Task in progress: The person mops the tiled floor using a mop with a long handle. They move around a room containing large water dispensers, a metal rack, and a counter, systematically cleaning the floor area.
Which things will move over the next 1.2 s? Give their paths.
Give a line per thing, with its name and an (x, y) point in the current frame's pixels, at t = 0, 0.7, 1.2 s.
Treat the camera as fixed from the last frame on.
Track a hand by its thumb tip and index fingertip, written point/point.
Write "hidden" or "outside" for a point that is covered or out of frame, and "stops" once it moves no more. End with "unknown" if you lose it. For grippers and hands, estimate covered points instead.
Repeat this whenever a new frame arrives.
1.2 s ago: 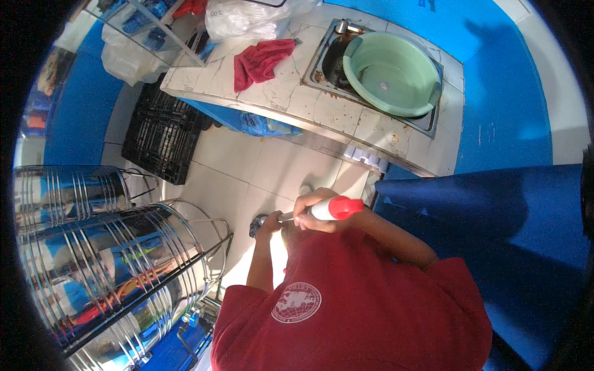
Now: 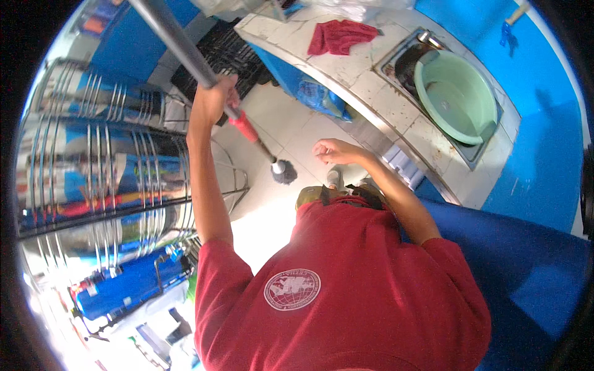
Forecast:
long-handled mop with gray head: (241, 122) (434, 50) (488, 37)
left hand: (234, 79)/(232, 96) outside (332, 69)/(329, 56)
right hand: (315, 162)/(313, 152) outside/(454, 27) unknown

